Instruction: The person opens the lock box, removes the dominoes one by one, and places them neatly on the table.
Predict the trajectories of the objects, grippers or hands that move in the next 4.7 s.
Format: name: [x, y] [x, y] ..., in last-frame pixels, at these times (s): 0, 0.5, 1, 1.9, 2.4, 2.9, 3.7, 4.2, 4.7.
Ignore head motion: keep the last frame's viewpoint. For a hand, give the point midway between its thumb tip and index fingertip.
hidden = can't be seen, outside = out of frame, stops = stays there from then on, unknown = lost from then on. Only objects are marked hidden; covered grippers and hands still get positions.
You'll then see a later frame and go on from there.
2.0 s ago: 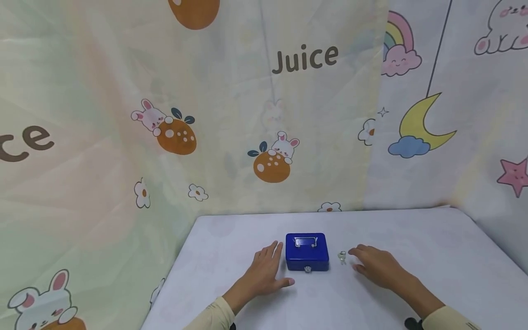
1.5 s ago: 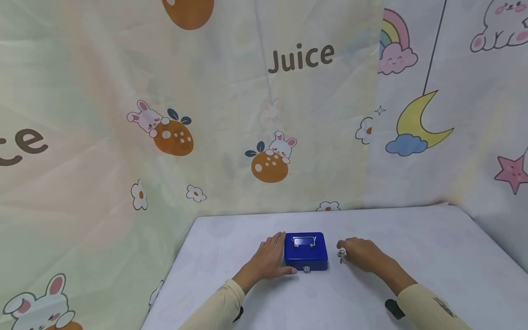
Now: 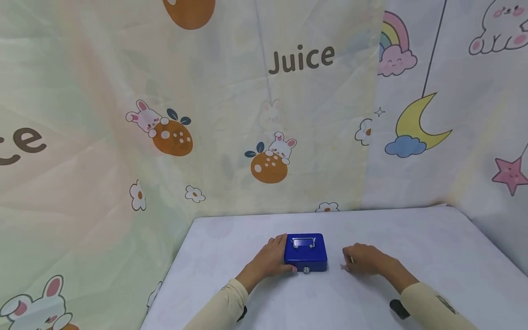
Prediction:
small silver keys on a ring: [346, 263] [347, 266] [337, 267] [313, 271] [308, 272] [307, 272] stops
right hand: [351, 270] [353, 274] [343, 275] [319, 285] [316, 284] [314, 284] [309, 286] stops

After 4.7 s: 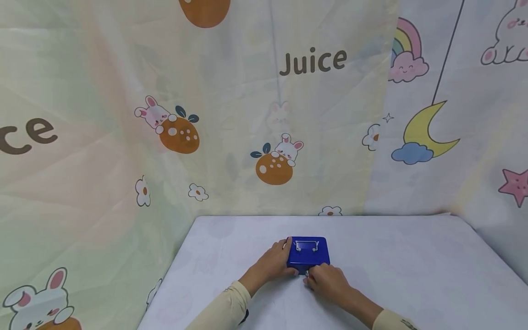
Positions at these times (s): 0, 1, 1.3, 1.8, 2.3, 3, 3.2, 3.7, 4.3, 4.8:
right hand: [310, 286] [315, 286] [315, 287] [320, 278] [328, 259] [327, 260] [327, 259] [327, 259] [326, 258] [330, 256]

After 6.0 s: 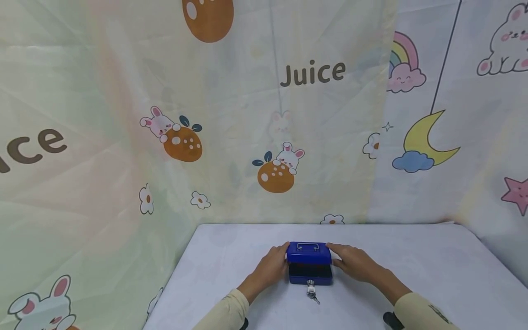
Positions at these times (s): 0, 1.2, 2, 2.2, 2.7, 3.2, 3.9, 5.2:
left hand: [290, 253] [291, 245] [292, 240] [291, 240] [292, 240] [293, 241] [292, 247] [300, 267]
right hand: [332, 256] [330, 249] [327, 243] [327, 243] [327, 243] [326, 243] [336, 247] [304, 263]

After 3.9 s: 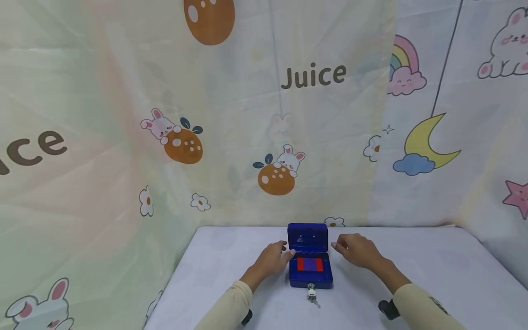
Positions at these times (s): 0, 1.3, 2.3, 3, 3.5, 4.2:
left hand: [292, 249] [300, 270] stops
right hand: [337, 250] [305, 266] [301, 269] [301, 270] [298, 272] [295, 274]

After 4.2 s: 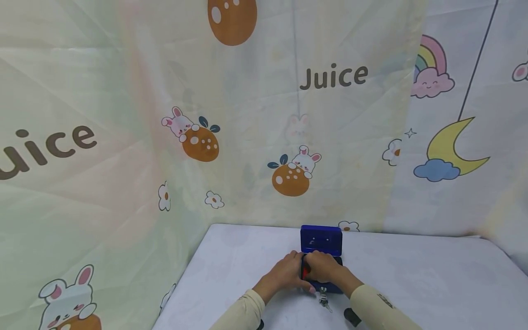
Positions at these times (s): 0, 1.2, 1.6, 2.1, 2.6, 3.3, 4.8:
red domino: [306, 271] [306, 271] [307, 271] [306, 271] [308, 270] [312, 268] [325, 265]
right hand: [307, 276] [307, 277] [307, 276] [305, 275] [308, 275] [312, 273] [325, 270]

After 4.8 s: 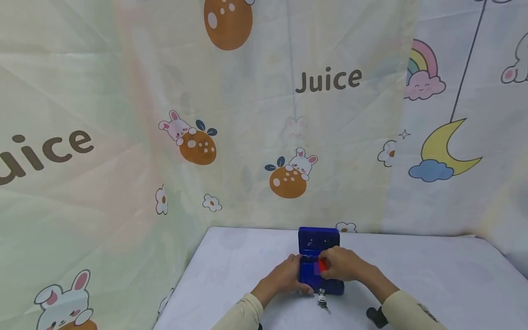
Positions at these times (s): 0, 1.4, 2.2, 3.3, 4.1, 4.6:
red domino: [323, 266] [341, 264] [349, 268] [350, 278] stops
right hand: [323, 271] [342, 271] [351, 273] [353, 287] stops

